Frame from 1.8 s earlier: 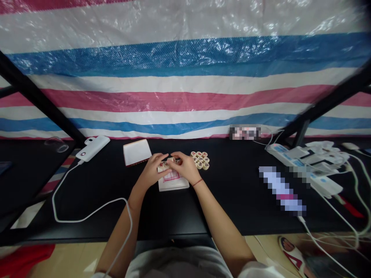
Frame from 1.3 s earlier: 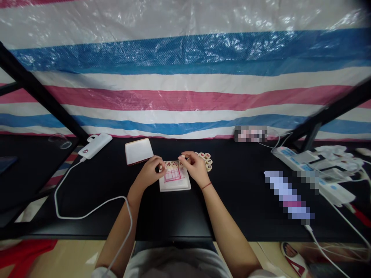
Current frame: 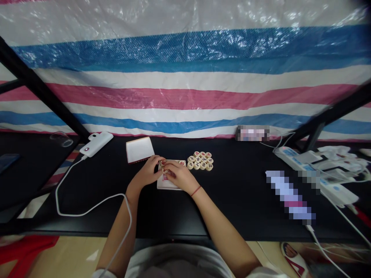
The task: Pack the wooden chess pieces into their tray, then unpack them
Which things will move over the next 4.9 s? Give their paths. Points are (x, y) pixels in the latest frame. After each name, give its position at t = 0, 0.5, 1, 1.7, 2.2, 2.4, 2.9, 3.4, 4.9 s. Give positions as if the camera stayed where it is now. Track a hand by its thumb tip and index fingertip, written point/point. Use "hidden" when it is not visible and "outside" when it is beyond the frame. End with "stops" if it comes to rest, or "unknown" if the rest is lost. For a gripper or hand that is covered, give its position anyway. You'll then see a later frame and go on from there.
round wooden chess piece: hidden hidden hidden (179, 158) (167, 167) (168, 172) hidden hidden hidden
round wooden chess piece: hidden hidden (193, 154) (182, 156) (188, 156) (183, 161) (170, 170) stops
left hand: (161, 170)/(166, 161) (159, 165)/(165, 159) (167, 171)/(168, 157) (175, 168)/(174, 156) (172, 168)/(172, 167) (172, 172)/(170, 174) (168, 175)/(170, 158) (168, 175)/(170, 159) (168, 172)/(171, 158)
right hand: (168, 173)/(162, 171) (166, 172)/(163, 168) (194, 153)/(195, 151) (179, 157)/(180, 152) (186, 156)/(187, 155) (182, 160)/(183, 158) (172, 174)/(168, 170) (172, 171)/(168, 170) (199, 156)/(198, 150)

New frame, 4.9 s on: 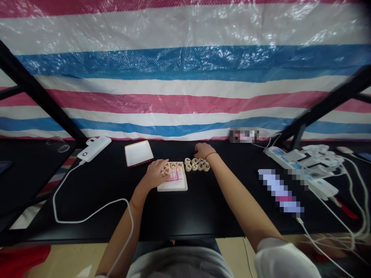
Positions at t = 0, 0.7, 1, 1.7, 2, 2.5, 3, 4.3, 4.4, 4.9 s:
round wooden chess piece: hidden (173, 165) (166, 166) hidden hidden hidden hidden hidden hidden hidden
round wooden chess piece: (197, 154) (175, 162) (186, 159) (180, 170) (175, 172) stops
round wooden chess piece: hidden hidden hidden (206, 156) (206, 156) (207, 154) (205, 155) (186, 168) (182, 170) (180, 170)
left hand: (167, 174)/(169, 160) (173, 168)/(175, 161) (170, 166)/(170, 166) (173, 175)/(172, 160) (171, 177)/(171, 162) (175, 175)/(175, 161) (176, 175)/(176, 162) (178, 172)/(176, 170) (174, 171)/(173, 165) (172, 176)/(171, 162)
right hand: (196, 157)/(195, 152) (174, 162)/(173, 159) (185, 158)/(185, 157) (181, 172)/(180, 168) (177, 174)/(175, 174) (204, 152)/(205, 150) (202, 153)/(205, 153) (185, 171)/(182, 165) (183, 173)/(181, 170) (190, 160)/(188, 157)

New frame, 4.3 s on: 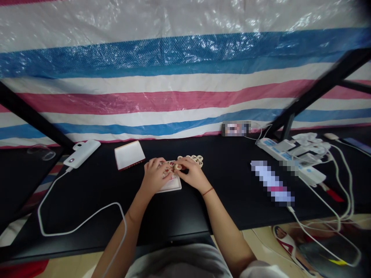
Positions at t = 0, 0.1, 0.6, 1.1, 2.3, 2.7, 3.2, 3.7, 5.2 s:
round wooden chess piece: hidden hidden hidden hidden (171, 159) (157, 168) (154, 177) hidden hidden
round wooden chess piece: hidden hidden (180, 159) (179, 157) (173, 156) (168, 162) (170, 161) (153, 176) hidden
left hand: (170, 172)/(169, 169) (166, 171)/(165, 164) (165, 176)/(163, 161) (164, 174)/(162, 161) (167, 169)/(162, 155) (161, 169)/(162, 164) (158, 177)/(158, 178) (148, 166)/(152, 162) (154, 161)/(156, 158)
right hand: (176, 170)/(174, 164) (175, 172)/(173, 169) (182, 158)/(180, 156) (178, 159)/(177, 157) (170, 158)/(169, 155) (165, 164)/(165, 161) (166, 164)/(167, 160) (160, 180)/(151, 179) (185, 160)/(185, 156)

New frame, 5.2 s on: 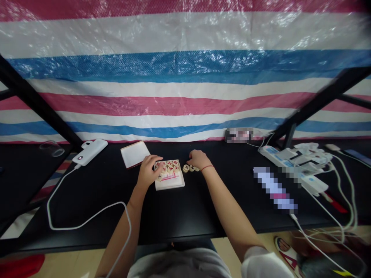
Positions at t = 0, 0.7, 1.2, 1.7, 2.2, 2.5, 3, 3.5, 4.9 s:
round wooden chess piece: hidden (169, 167) (167, 170) (165, 173) (163, 176) (162, 177) hidden hidden hidden
round wooden chess piece: (191, 161) (173, 164) (186, 158) (180, 161) (170, 175) (168, 176) (165, 176) (164, 176) hidden
round wooden chess piece: hidden hidden hidden hidden (198, 162) (198, 162) (198, 162) (198, 160) (178, 161)
left hand: (161, 162)/(163, 159) (169, 167)/(171, 163) (182, 181)/(181, 181) (169, 179)/(171, 181) (161, 175)/(164, 174) (162, 179)/(164, 176) (161, 179)/(163, 177) (164, 179)/(168, 174) (167, 169)/(168, 165)
right hand: (189, 163)/(189, 159) (172, 165)/(172, 164) (184, 157)/(184, 156) (178, 163)/(178, 160) (173, 179)/(167, 178) (172, 180)/(167, 178) (167, 178)/(166, 175) (196, 158)/(196, 157) (177, 163)/(176, 161)

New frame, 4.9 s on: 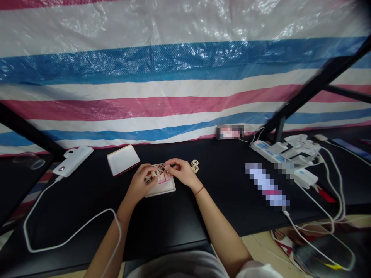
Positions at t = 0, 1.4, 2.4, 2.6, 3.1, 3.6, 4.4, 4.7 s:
round wooden chess piece: (166, 166) (170, 170) (163, 179) (162, 179) (163, 178) (162, 180) (163, 180) hidden
round wooden chess piece: (195, 163) (195, 163) (195, 163) (195, 163) (195, 163) (195, 163) (194, 162) (171, 169)
left hand: (156, 175)/(156, 171) (162, 184)/(163, 185) (159, 183)/(159, 167) (159, 183)/(159, 167) (158, 183)/(160, 168) (159, 184)/(160, 169) (164, 183)/(166, 170) (166, 178)/(169, 168)
right hand: (165, 168)/(165, 165) (168, 172)/(167, 167) (163, 182)/(163, 180) (162, 184)/(165, 180) (167, 181)/(163, 179) (164, 184)/(161, 183) (193, 161)/(196, 161) (169, 172)/(168, 168)

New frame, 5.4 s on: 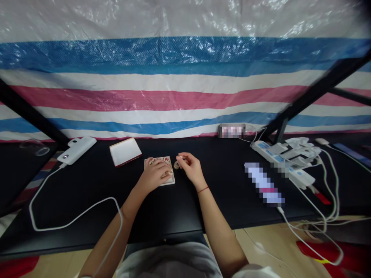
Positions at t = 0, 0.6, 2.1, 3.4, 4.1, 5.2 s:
round wooden chess piece: (180, 158) (169, 169) (168, 171) (169, 171) hidden hidden
round wooden chess piece: hidden hidden hidden (177, 167) (156, 171) (150, 182)
round wooden chess piece: (176, 164) hidden hidden (177, 165) (167, 166) (168, 168)
left hand: (170, 174)/(169, 174) (163, 171)/(164, 164) (161, 171)/(161, 162) (161, 171)/(162, 162) (156, 174)/(158, 169) (153, 185)/(154, 181)
right hand: (178, 158)/(179, 156) (170, 171)/(165, 169) (165, 173)/(167, 172) (179, 169)/(173, 163) (164, 171)/(167, 166) (166, 171)/(167, 167)

